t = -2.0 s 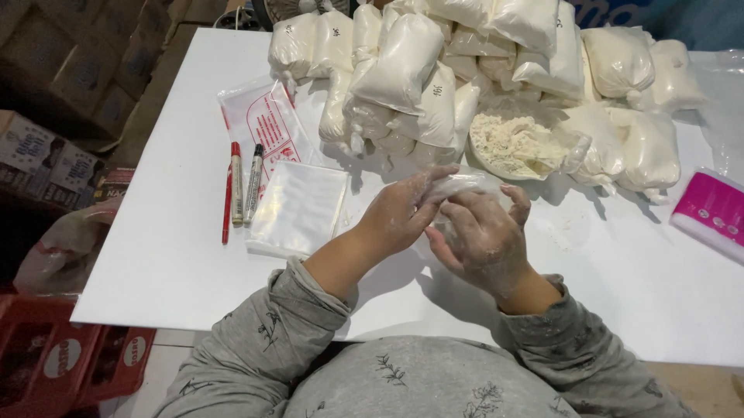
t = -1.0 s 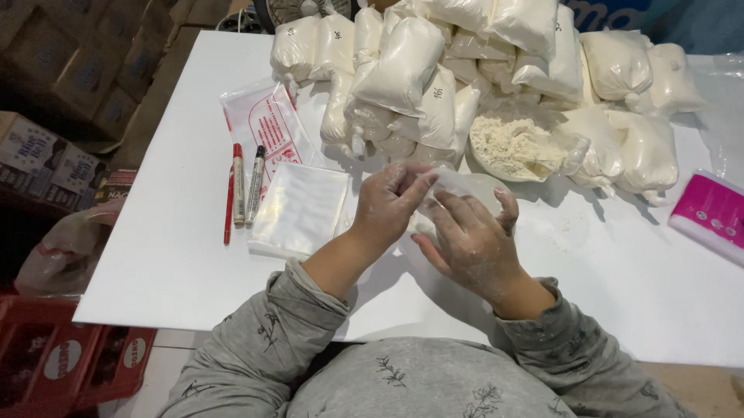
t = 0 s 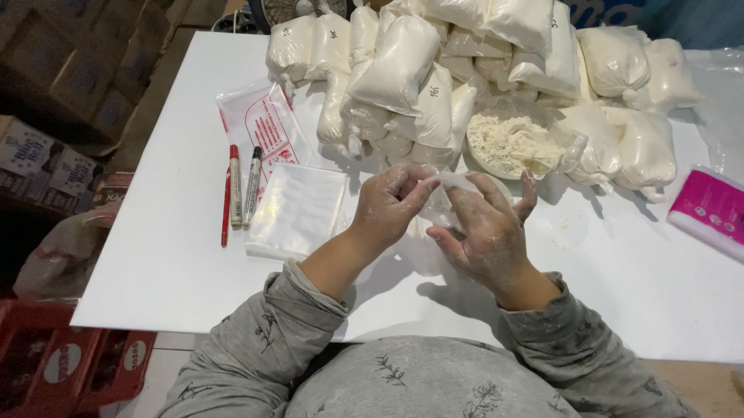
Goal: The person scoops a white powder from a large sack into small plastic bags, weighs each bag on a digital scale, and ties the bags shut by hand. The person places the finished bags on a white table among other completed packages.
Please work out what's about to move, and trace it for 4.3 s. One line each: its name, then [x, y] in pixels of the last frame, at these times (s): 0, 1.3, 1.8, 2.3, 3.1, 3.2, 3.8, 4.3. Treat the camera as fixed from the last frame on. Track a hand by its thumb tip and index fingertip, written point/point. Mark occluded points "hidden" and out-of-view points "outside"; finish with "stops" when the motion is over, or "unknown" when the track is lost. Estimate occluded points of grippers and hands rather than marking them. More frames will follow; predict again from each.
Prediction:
small clear plastic bag: [442, 201] [442, 204] [445, 206] [469, 193] [726, 257] outside outside [696, 417]
clear plastic scoop: [561, 151] [561, 151] [551, 145] [609, 112] outside outside hidden hidden
left hand: [433, 183]/[431, 178] [425, 174]/[427, 176] [430, 180]/[429, 181] [442, 159]/[444, 167] [730, 218]/[711, 229] outside outside outside/[733, 402]
right hand: [425, 235]/[445, 188] [547, 142]/[577, 123] [532, 159]/[553, 114] [604, 113]/[631, 96] outside outside [743, 401]/outside outside

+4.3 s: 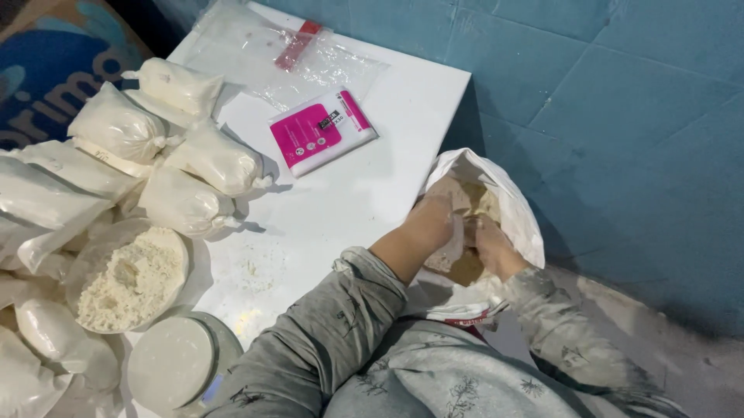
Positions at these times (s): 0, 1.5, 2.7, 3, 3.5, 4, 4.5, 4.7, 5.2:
small clear plastic bag: [449, 242] [448, 240] [447, 238] [449, 243] [452, 232] [446, 256] [449, 251] [450, 249] [447, 241]
clear plastic scoop: hidden [487, 209] [490, 223] [470, 217] [469, 209] [468, 207] [478, 206] [481, 205] [490, 203]
left hand: [451, 210]/[449, 209] [440, 213]/[437, 204] [446, 212]/[442, 213] [450, 212]/[447, 217] [452, 218]/[447, 216] [451, 245]/[439, 245] [447, 239]/[442, 235] [464, 228]/[449, 235] [460, 224]/[450, 233]
right hand: [457, 218]/[464, 207] [485, 214]/[496, 201] [501, 196]/[507, 198] [458, 207]/[479, 209] [467, 199]/[473, 193] [468, 201]/[478, 195] [456, 213]/[462, 212] [471, 203]/[467, 198] [513, 182]/[508, 181]

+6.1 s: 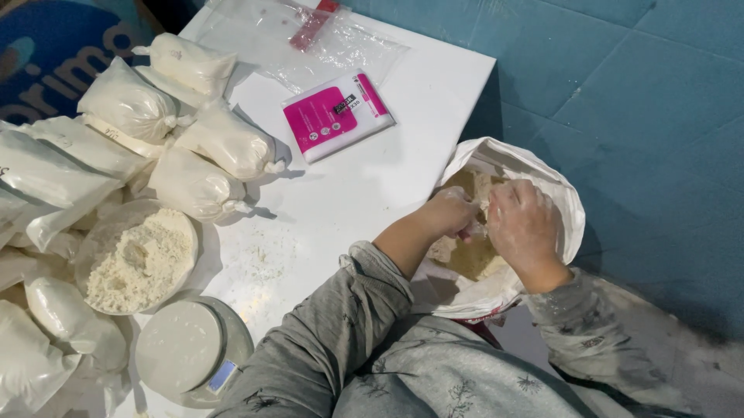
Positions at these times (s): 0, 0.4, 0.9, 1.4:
small clear plastic bag: [451, 240] [453, 236] [457, 235] [462, 229]
left hand: [479, 205]/[472, 205] [478, 198]/[473, 199] [478, 188]/[478, 187] [469, 207]/[470, 203]
right hand: [497, 200]/[499, 197] [490, 197]/[492, 192] [488, 195]/[496, 186] [465, 206]/[468, 204]

